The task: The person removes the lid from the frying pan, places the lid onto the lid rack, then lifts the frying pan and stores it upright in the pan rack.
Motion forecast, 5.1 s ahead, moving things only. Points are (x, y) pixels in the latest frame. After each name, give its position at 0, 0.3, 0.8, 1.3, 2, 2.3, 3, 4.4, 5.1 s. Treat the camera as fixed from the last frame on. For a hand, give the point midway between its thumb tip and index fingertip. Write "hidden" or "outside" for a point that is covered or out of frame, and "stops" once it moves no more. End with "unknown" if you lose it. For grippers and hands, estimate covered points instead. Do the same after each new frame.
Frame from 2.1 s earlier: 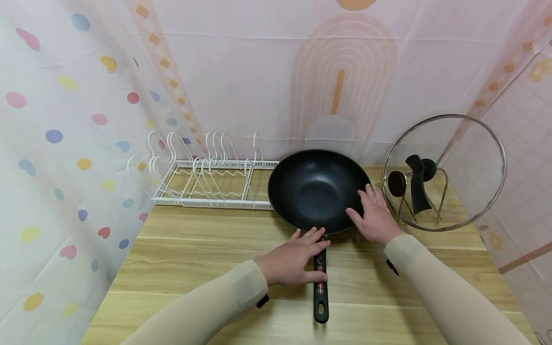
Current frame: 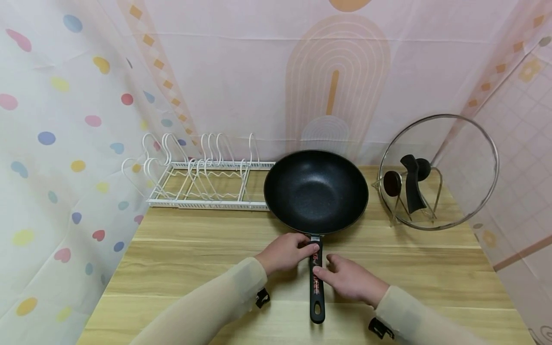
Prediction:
left hand: (303, 248) (303, 247) (304, 246) (310, 242) (316, 241) stops
right hand: (308, 259) (306, 261) (298, 267) (298, 275) (290, 274) stops

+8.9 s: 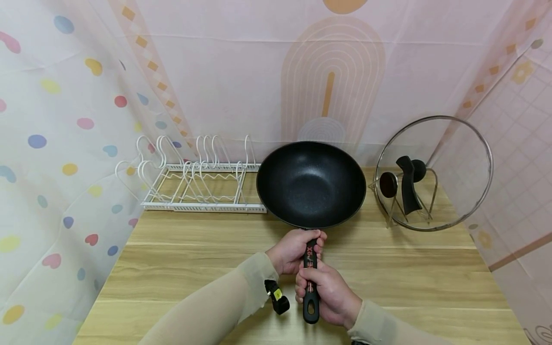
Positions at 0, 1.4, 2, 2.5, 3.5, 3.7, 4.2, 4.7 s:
black frying pan: (311, 189) (307, 183) (305, 181) (304, 179) (300, 173) (300, 172) (298, 170) (295, 167)
left hand: (310, 234) (309, 230) (308, 228) (306, 227) (303, 224) (303, 223) stops
right hand: (287, 269) (286, 268) (285, 265) (283, 266) (279, 264) (279, 265) (277, 264) (275, 263)

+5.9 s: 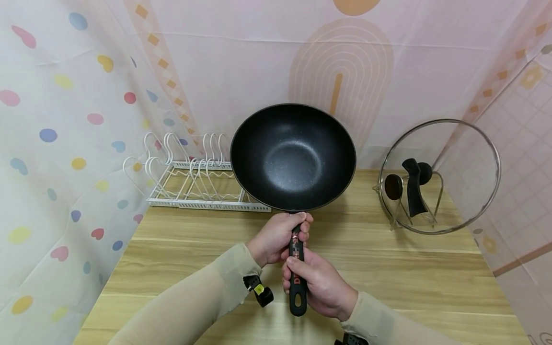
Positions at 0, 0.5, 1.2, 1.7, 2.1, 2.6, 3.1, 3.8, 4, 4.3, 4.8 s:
black frying pan: (293, 162) (290, 160) (285, 156) (279, 154) (274, 152) (267, 151) (258, 150) (252, 150) (250, 150) (247, 149) (240, 149)
left hand: (296, 217) (294, 215) (289, 213) (285, 212) (281, 211) (276, 209) (268, 208) (262, 207) (261, 207) (259, 207) (254, 205)
right hand: (271, 258) (269, 257) (265, 255) (261, 254) (257, 253) (253, 255) (246, 254) (243, 255) (242, 255) (240, 255) (236, 252)

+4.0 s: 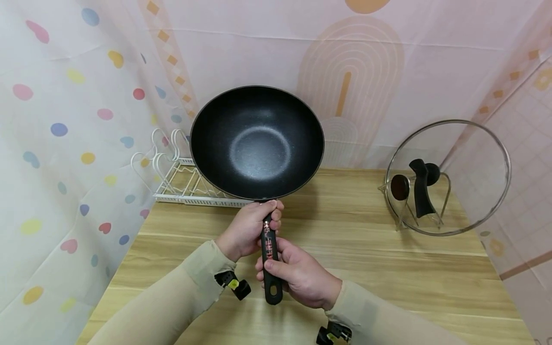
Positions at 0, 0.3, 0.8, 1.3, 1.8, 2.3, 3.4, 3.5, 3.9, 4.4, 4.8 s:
black frying pan: (257, 148) (255, 147) (247, 147) (238, 146) (226, 145) (218, 143) (196, 142) (195, 142) (193, 141) (187, 140) (185, 137)
left hand: (267, 205) (265, 205) (260, 203) (253, 203) (243, 200) (237, 199) (224, 196) (223, 196) (220, 196) stops
right hand: (248, 252) (246, 252) (242, 249) (235, 249) (228, 246) (223, 245) (217, 243) stops

